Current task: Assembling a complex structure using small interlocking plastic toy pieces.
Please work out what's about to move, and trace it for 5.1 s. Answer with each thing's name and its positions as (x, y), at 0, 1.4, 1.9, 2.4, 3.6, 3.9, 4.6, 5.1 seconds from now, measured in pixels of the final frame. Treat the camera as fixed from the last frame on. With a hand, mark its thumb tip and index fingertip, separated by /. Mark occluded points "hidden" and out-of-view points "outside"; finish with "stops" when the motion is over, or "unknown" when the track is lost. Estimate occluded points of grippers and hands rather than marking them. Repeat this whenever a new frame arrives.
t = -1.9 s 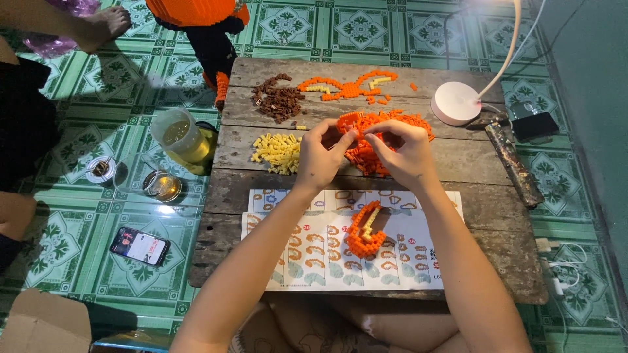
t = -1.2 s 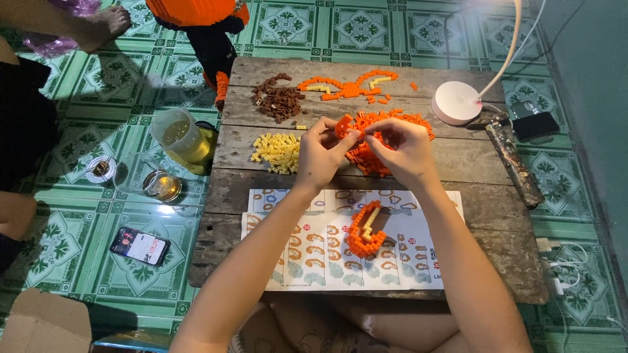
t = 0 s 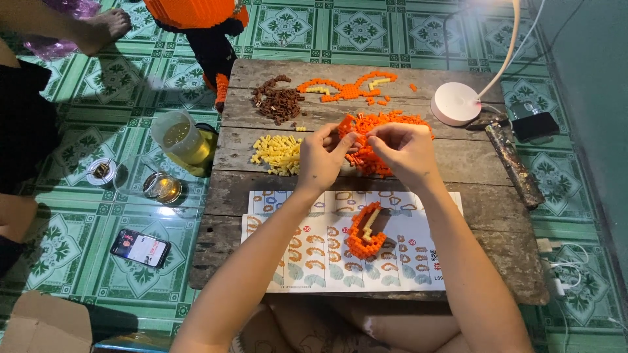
small orange brick strip: (348, 126) (356, 126) (354, 125) (352, 130) (359, 131) (362, 128) (362, 131) (361, 135)
right hand: (370, 138)/(367, 138) (370, 137)/(366, 132) (368, 137)/(364, 128) (372, 134)/(366, 125) (368, 139)/(369, 129) (374, 129)/(369, 121) (375, 131)/(369, 126) (364, 138)/(363, 129)

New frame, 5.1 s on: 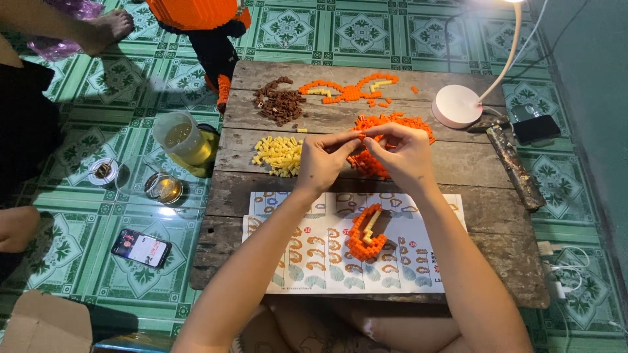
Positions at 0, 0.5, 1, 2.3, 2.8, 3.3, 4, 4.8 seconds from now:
left hand: (362, 141)/(361, 130) (362, 143)/(363, 132) (368, 143)/(366, 137) (364, 148)/(366, 141) (337, 131)/(332, 163) (335, 161)/(336, 174) (338, 186)/(336, 187) (349, 155)/(356, 150)
right hand: (365, 140)/(364, 131) (365, 138)/(368, 133) (367, 141)/(370, 135) (377, 146)/(374, 138) (363, 183)/(371, 184) (353, 224)/(370, 206) (361, 230)/(377, 213) (366, 226)/(380, 213)

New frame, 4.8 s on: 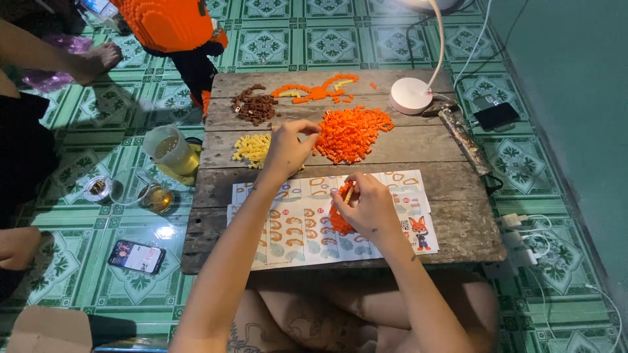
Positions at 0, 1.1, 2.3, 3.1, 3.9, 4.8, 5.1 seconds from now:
orange and yellow brick ear assembly: (342, 208) (335, 162) (318, 146) (309, 141) (294, 136) (306, 136) (309, 138)
left hand: (315, 137)/(320, 132) (341, 144)/(348, 138) (316, 121)/(323, 145) (301, 114)/(321, 126) (276, 112)/(299, 115) (291, 113)/(314, 127) (292, 115)/(314, 129)
right hand: (334, 195)/(346, 184) (337, 161)/(342, 135) (325, 142)/(311, 114) (332, 136)/(325, 127) (319, 161)/(320, 155) (316, 148)/(316, 106) (316, 152)/(310, 112)

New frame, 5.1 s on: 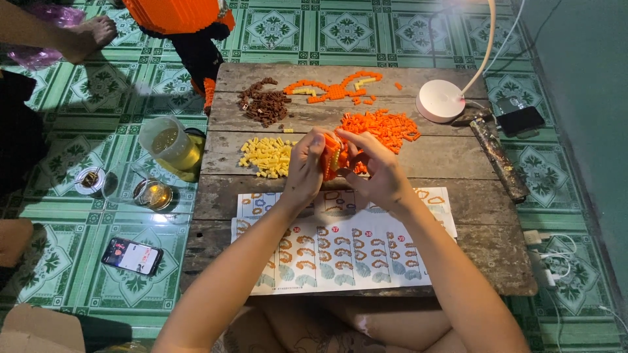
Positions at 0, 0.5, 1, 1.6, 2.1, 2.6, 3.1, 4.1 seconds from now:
orange and yellow brick ear assembly: (333, 156) (333, 155) (340, 161) (342, 160) (346, 159) (345, 161) (342, 161) (328, 152)
left hand: (316, 131)/(339, 146) (319, 132)/(342, 146) (338, 145)/(351, 157) (346, 151)/(352, 152) (346, 150)/(351, 156) (337, 145)/(347, 156) (330, 135)/(344, 156) (311, 126)/(330, 140)
right hand: (340, 172)/(337, 129) (337, 168)/(334, 131) (337, 176)/(347, 123) (342, 163)/(342, 130) (344, 163)/(334, 141) (347, 165)/(337, 140) (347, 159)/(341, 132) (350, 150)/(351, 133)

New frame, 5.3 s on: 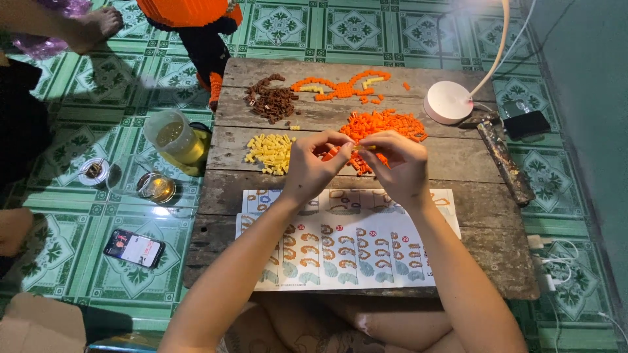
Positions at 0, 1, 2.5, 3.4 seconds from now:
orange and yellow brick ear assembly: (329, 153) (328, 150) (293, 129) (335, 137)
left hand: (352, 145)/(354, 142) (341, 149)/(346, 146) (314, 121)/(308, 140) (317, 96)/(329, 128)
right hand: (360, 149)/(360, 143) (355, 149)/(356, 138) (336, 158)/(323, 146) (340, 148)/(349, 122)

